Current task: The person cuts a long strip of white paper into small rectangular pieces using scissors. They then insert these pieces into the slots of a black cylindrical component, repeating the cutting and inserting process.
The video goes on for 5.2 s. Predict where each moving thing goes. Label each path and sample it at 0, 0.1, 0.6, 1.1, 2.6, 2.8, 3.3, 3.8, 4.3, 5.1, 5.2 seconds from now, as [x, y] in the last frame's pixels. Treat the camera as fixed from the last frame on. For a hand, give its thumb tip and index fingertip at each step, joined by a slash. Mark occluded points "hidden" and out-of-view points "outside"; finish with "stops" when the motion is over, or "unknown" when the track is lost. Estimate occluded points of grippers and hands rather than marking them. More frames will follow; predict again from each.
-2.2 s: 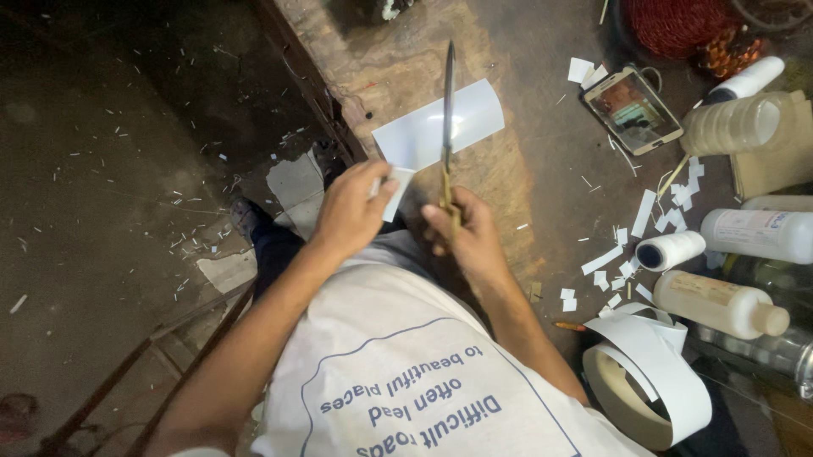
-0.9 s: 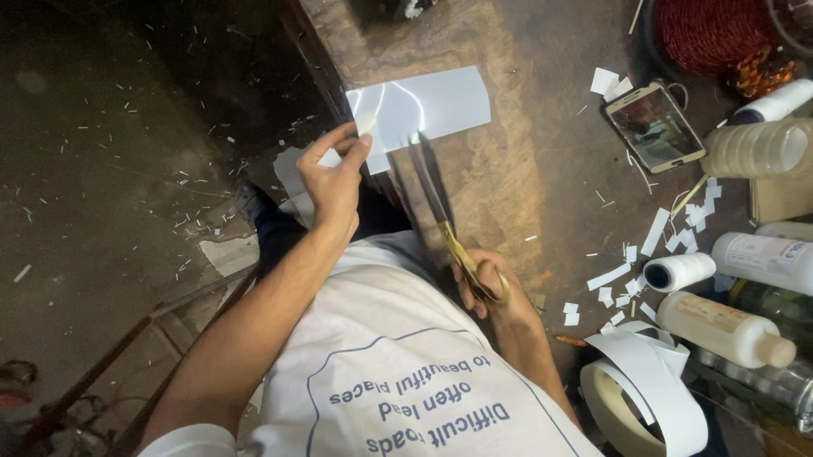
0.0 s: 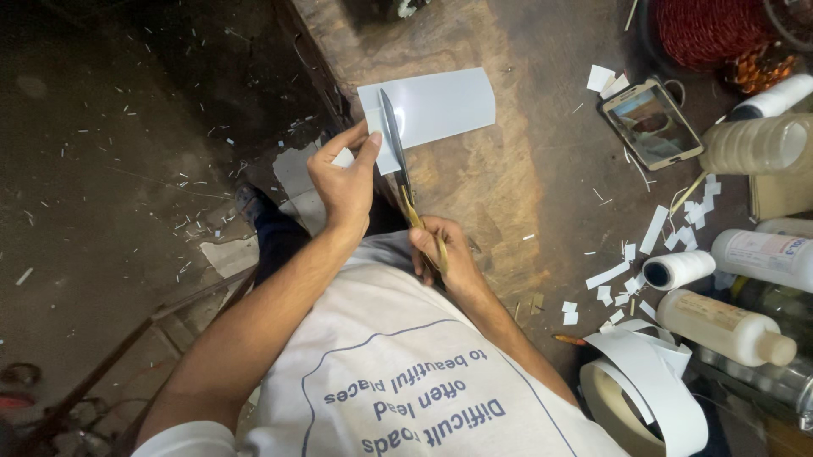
large scissors with brass handles: [406, 190] [406, 191] [404, 190] [404, 189] [430, 148] [461, 126] [457, 124] [482, 138] [664, 180] [478, 164] [475, 164]
large glossy white paper sheet: [427, 108] [427, 109] [428, 110] [428, 118] [451, 127] stops
small white paper strip: [382, 140] [383, 141] [377, 132] [376, 130] [388, 139] [411, 167] [409, 173] [425, 186] [568, 210] [428, 218] [411, 210]
small white paper strip: [342, 159] [343, 159] [339, 150] [341, 146] [345, 154] [364, 170] [372, 174] [372, 183] [464, 252] [377, 194] [374, 187]
left hand: [378, 137]/[369, 118] [378, 137]/[369, 118] [374, 130]/[361, 106] [370, 124]/[360, 104] [384, 136]/[373, 114] [407, 163]/[391, 134] [367, 148]/[392, 142] [376, 169]/[382, 155] [458, 263]/[464, 239] [421, 199]/[420, 198] [413, 185]/[416, 191]
right hand: [412, 228]/[415, 248] [408, 231]/[415, 251] [401, 236]/[415, 253] [416, 229]/[417, 251] [410, 204]/[416, 207] [411, 185]/[430, 167] [407, 185]/[423, 173] [422, 192]/[439, 180] [560, 214]/[583, 210] [430, 227]/[444, 215] [433, 225]/[444, 217]

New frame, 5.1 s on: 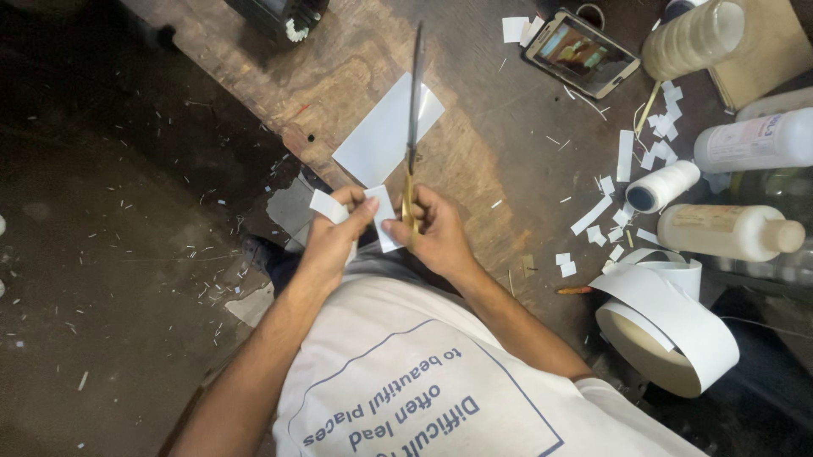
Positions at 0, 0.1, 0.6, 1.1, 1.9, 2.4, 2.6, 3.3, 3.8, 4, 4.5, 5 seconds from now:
large scissors with brass handles: [412, 152] [409, 153] [394, 199] [377, 192] [379, 192] [374, 194] [376, 193] [376, 191] [383, 194] [382, 192] [378, 204] [375, 206]
large glossy white paper sheet: [387, 131] [387, 131] [387, 131] [387, 131] [387, 131] [387, 131] [387, 131] [387, 131] [387, 131] [387, 131] [344, 132] [342, 136]
small white paper strip: [384, 218] [367, 215] hidden hidden [516, 182] [516, 182] [525, 176] [539, 156] [335, 153] [325, 190] [322, 190] [318, 191]
small white paper strip: [332, 211] [326, 205] [320, 190] [515, 202] [485, 205] [485, 220] stops
small curved white paper strip: hidden hidden hidden [526, 218] [540, 201] stops
left hand: [372, 202]/[373, 202] [361, 192]/[368, 196] [328, 182]/[332, 164] [535, 208]/[530, 202] [495, 182]/[513, 152] [504, 210]/[503, 177] [536, 182]/[530, 136] [529, 171]/[524, 172] [336, 148]/[325, 119] [325, 175]/[322, 160] [316, 199]/[324, 187] [318, 189]/[301, 178]
right hand: [387, 226]/[397, 211] [389, 224]/[397, 213] [405, 245]/[416, 255] [404, 246]/[401, 239] [402, 245]/[410, 231] [404, 249]/[400, 232] [402, 247]/[401, 230] [398, 246]/[403, 235] [391, 241]/[410, 248] [391, 239]/[411, 251] [394, 248]/[411, 261] [390, 250]/[408, 261]

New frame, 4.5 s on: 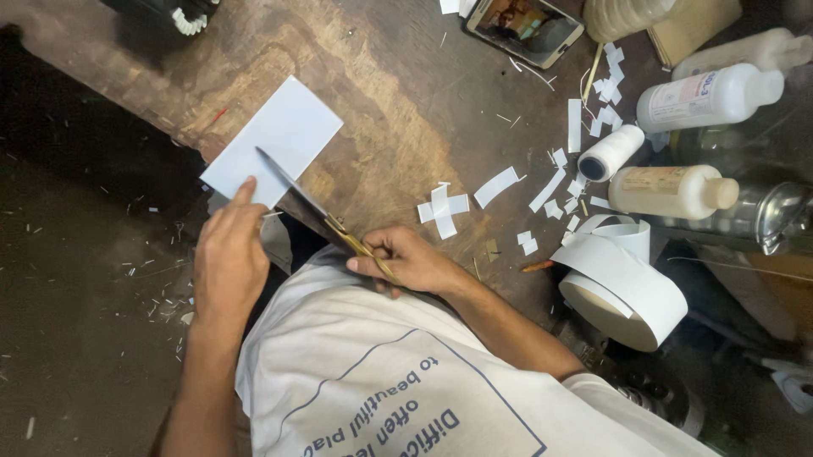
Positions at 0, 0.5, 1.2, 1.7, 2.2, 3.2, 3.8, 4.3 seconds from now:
large scissors with brass handles: [327, 218] [323, 219] [354, 216] [336, 211] [322, 201] [332, 204] stops
large glossy white paper sheet: [272, 143] [274, 144] [271, 129] [287, 104] [300, 105] [313, 104] [330, 116] [329, 118]
small white paper strip: [259, 210] [256, 209] [253, 191] [264, 160] [275, 168] [260, 152] [275, 156] [277, 156]
left hand: [254, 222]/[261, 207] [255, 208]/[233, 198] [240, 189]/[223, 178] [254, 161]/[233, 144] [260, 165]/[243, 148] [244, 147]/[214, 123] [266, 155]/[241, 132] [266, 155]/[244, 134]
right hand: [351, 265]/[373, 275] [348, 265]/[369, 273] [387, 254]/[394, 269] [398, 258]/[377, 266] [363, 257]/[357, 257] [348, 262]/[369, 260] [356, 252]/[367, 256] [348, 255]/[369, 258]

